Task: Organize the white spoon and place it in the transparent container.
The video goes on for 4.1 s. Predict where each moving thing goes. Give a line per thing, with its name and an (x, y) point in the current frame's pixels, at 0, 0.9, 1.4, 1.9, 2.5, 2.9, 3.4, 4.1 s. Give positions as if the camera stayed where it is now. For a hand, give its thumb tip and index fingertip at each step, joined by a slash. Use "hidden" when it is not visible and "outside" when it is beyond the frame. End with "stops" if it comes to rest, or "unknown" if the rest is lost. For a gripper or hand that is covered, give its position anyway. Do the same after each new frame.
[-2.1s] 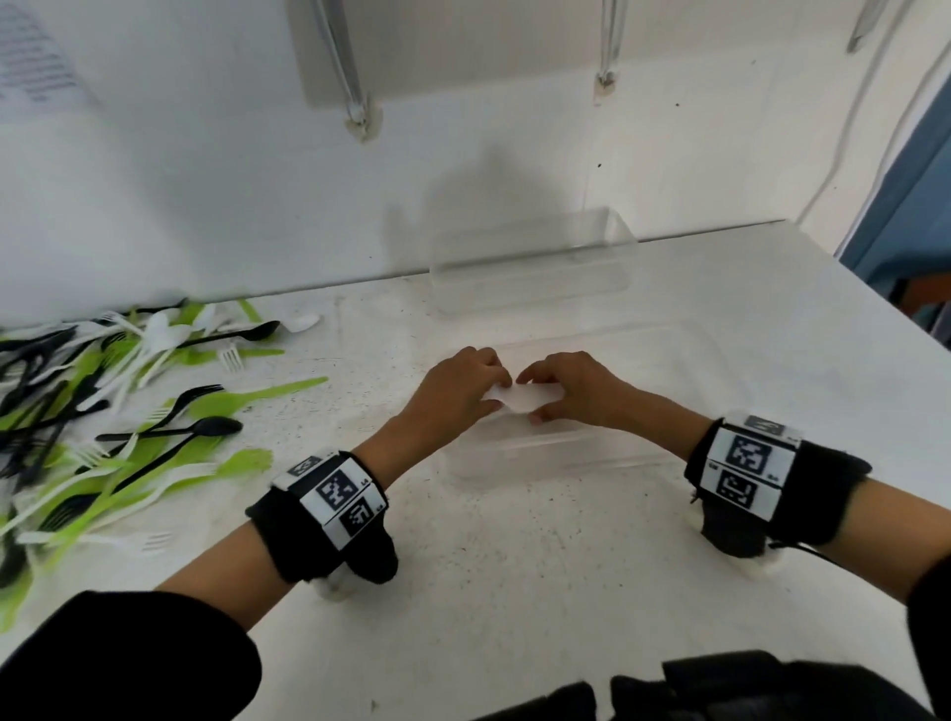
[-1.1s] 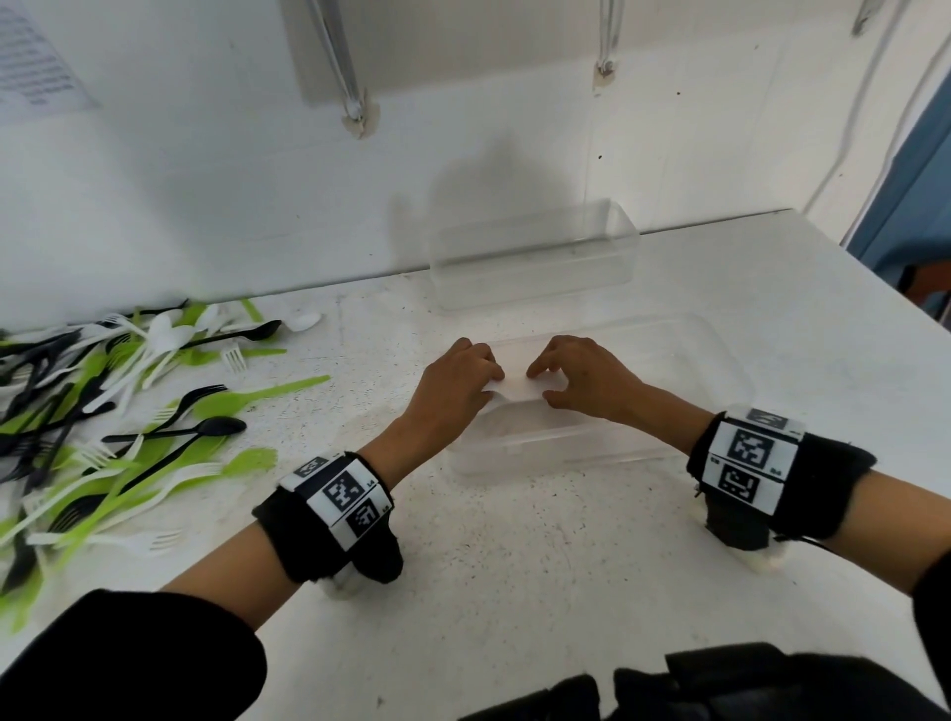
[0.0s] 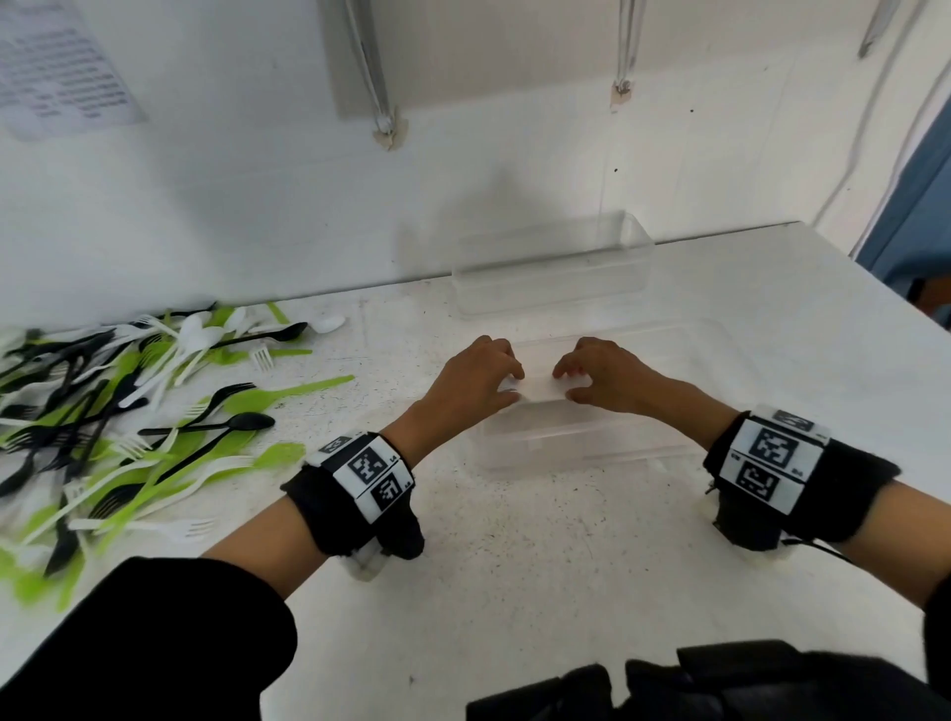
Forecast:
left hand: (522, 392)/(522, 373) (503, 391)/(513, 378) (519, 391)/(513, 375) (521, 393)/(511, 378) (476, 362)/(480, 359) (292, 365)/(300, 361) (192, 365)/(203, 359) (219, 349)/(221, 322)
right hand: (567, 393)/(556, 374) (565, 400)/(554, 382) (555, 395)/(551, 381) (557, 396)/(552, 380) (529, 345)/(516, 342) (320, 344)/(304, 337) (245, 352)/(233, 348) (335, 331)/(322, 318)

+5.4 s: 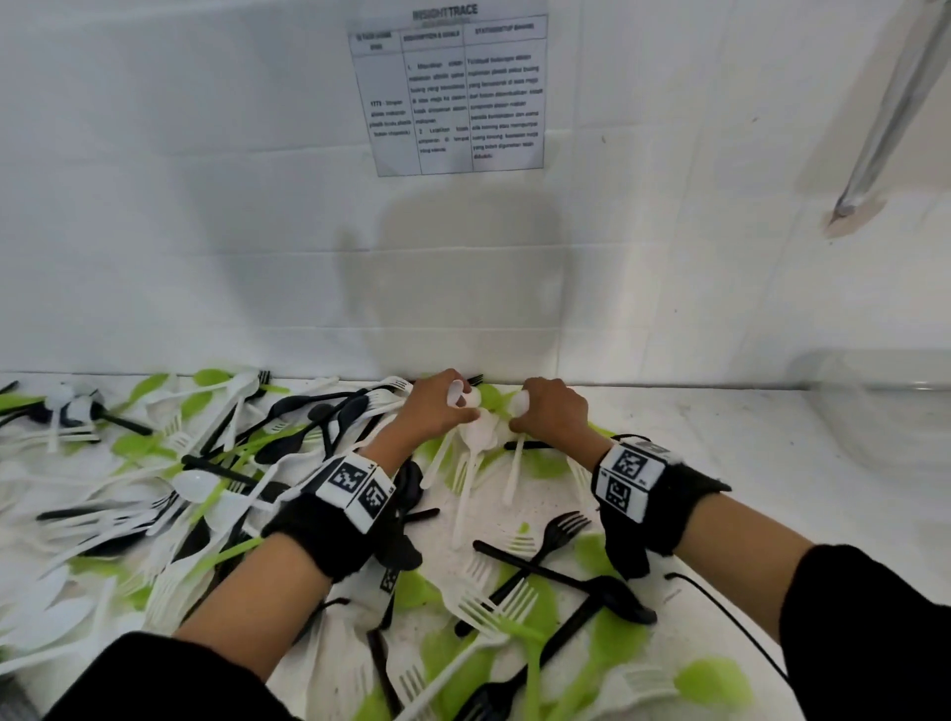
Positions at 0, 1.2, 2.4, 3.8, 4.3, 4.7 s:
bunch of white plastic spoons: (458, 424) (400, 434) (460, 455) (411, 697) (494, 698) (541, 673)
left hand: (475, 411)/(465, 392) (420, 377)/(438, 369) (471, 408)/(464, 395) (444, 601)/(439, 591) (467, 594)/(494, 579) (496, 538)/(524, 551)
right hand: (514, 419)/(528, 394) (486, 439)/(517, 410) (636, 392)/(627, 368) (481, 530)/(463, 520) (529, 592)/(499, 597) (550, 576)/(509, 587)

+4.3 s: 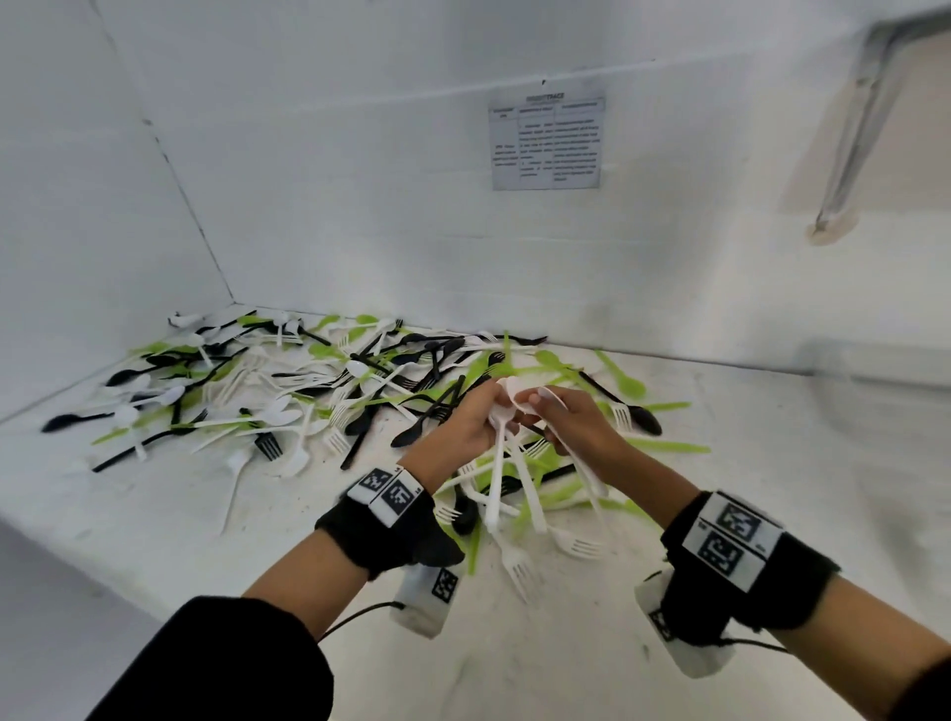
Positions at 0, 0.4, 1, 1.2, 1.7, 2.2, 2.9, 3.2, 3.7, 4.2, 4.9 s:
bunch of white plastic spoons: (508, 453) (536, 451) (544, 448) (540, 454) (535, 442) (560, 433) (779, 455) (946, 491) outside outside outside
left hand: (504, 405)/(518, 394) (525, 383)/(538, 389) (525, 361)/(553, 381) (554, 387)/(558, 382) (536, 365)/(538, 368) (539, 368)/(548, 366) (749, 425)/(757, 419) (914, 453)/(918, 444) outside outside outside
right hand: (533, 393)/(519, 403) (547, 390)/(525, 397) (537, 408)/(556, 392) (540, 402)/(557, 399) (534, 416)/(513, 442) (547, 431)/(553, 425) (797, 482)/(804, 462) outside outside outside outside

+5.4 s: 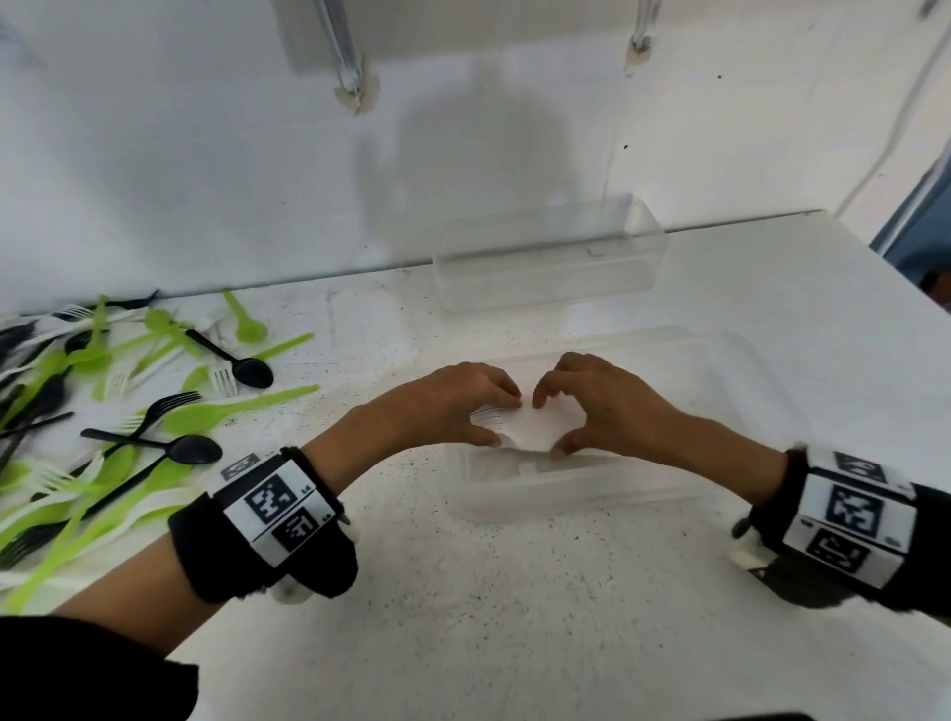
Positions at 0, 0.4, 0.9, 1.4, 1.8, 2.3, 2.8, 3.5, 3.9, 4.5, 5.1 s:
stack of white plastic cutlery: (532, 425) (544, 419) (541, 420) (501, 429) (501, 429) hidden hidden hidden hidden hidden hidden
bunch of white plastic spoons: (532, 419) (544, 413) (541, 414) (493, 426) (493, 426) hidden hidden hidden hidden hidden hidden
left hand: (502, 437)/(525, 398) (503, 433)/(528, 402) (510, 432)/(526, 399) (399, 426)/(414, 407) outside outside outside outside outside outside outside
right hand: (548, 452)/(534, 405) (564, 434)/(551, 384) (565, 434)/(540, 388) (445, 406)/(430, 368) (42, 581)/(5, 542) outside outside outside outside outside outside

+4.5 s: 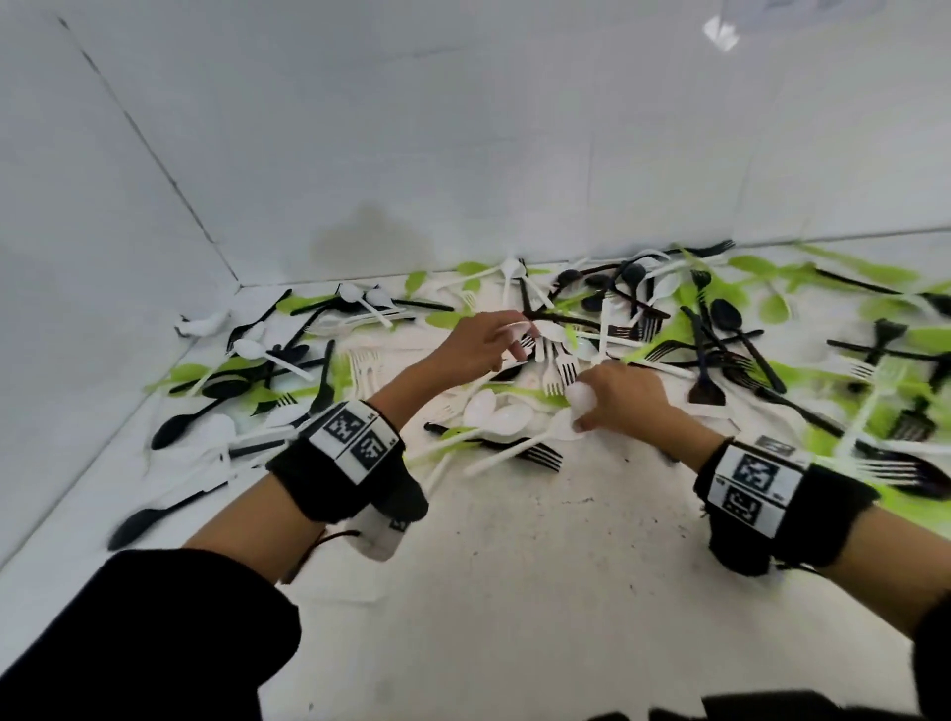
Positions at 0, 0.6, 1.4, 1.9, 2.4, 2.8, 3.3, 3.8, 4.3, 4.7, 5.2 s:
small bunch of white plastic spoons: (505, 339) (474, 447) (471, 351) (466, 332) (476, 389) (492, 348) (557, 300) (569, 345) (553, 321) (524, 288) (536, 282)
large bunch of white plastic spoons: (580, 401) (642, 292) (576, 299) (551, 306) (540, 294) (650, 179) (682, 285) (730, 248) (678, 258) (668, 273) (687, 257)
left hand: (529, 327)/(535, 340) (520, 430)/(495, 383) (489, 317)/(508, 316) (489, 340)/(487, 340) (494, 417)/(476, 394) (494, 341)/(491, 342) (571, 267)/(591, 262) (583, 360)/(563, 333) (564, 317)/(561, 312) (538, 262)/(544, 264) (550, 262)/(562, 262)
right hand: (570, 423)/(578, 382) (622, 304)/(623, 295) (549, 309)/(557, 305) (521, 285)/(547, 309) (525, 312)/(538, 276) (618, 167)/(626, 169) (656, 304)/(679, 282) (704, 247)/(709, 260) (668, 275)/(681, 271) (660, 295)/(682, 274) (679, 278)/(685, 253)

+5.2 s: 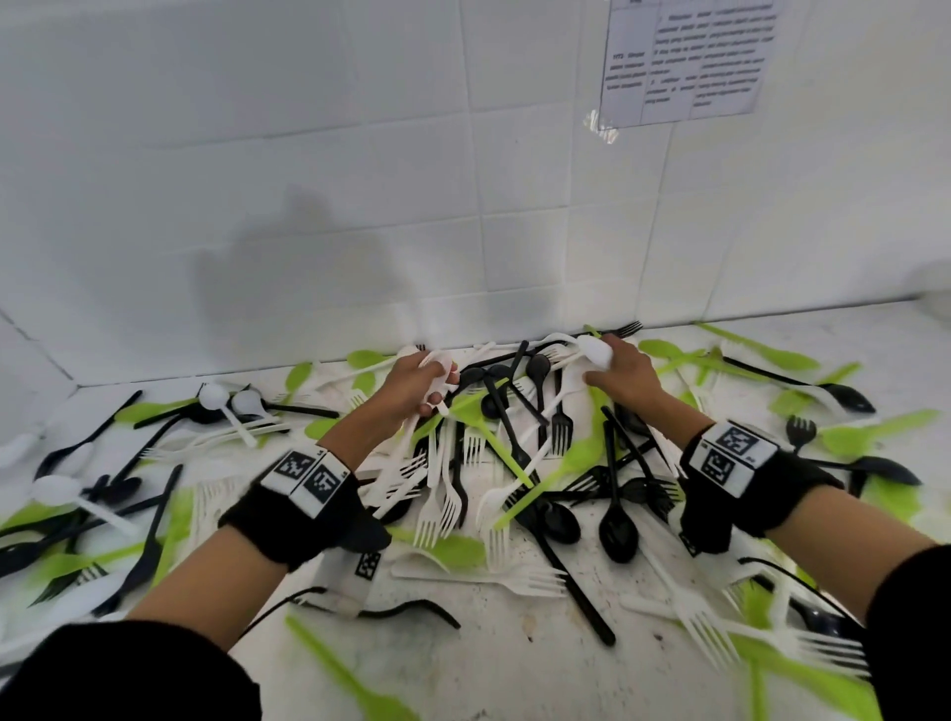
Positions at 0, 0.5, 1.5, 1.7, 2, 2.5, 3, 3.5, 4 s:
small bunch of white plastic spoons: (426, 389) (456, 385) (372, 396) (376, 426) (370, 441) (365, 445) (338, 379) (402, 381) (408, 363)
large bunch of white plastic spoons: (591, 354) (606, 328) (537, 364) (531, 374) (516, 390) (424, 355) (433, 372) (487, 385) (548, 369)
left hand: (441, 367)/(453, 368) (469, 391)/(458, 389) (393, 411)/(386, 408) (396, 458)/(393, 444) (374, 481)/(383, 449) (366, 453)/(381, 439) (350, 365)/(345, 369) (420, 378)/(394, 368) (427, 372)/(423, 370)
right hand: (586, 376)/(591, 345) (593, 328)/(594, 324) (519, 322)/(512, 326) (506, 330)/(504, 336) (476, 350)/(487, 358) (414, 366)/(427, 356) (419, 389)/(447, 373) (473, 405)/(486, 397) (523, 360)/(521, 363)

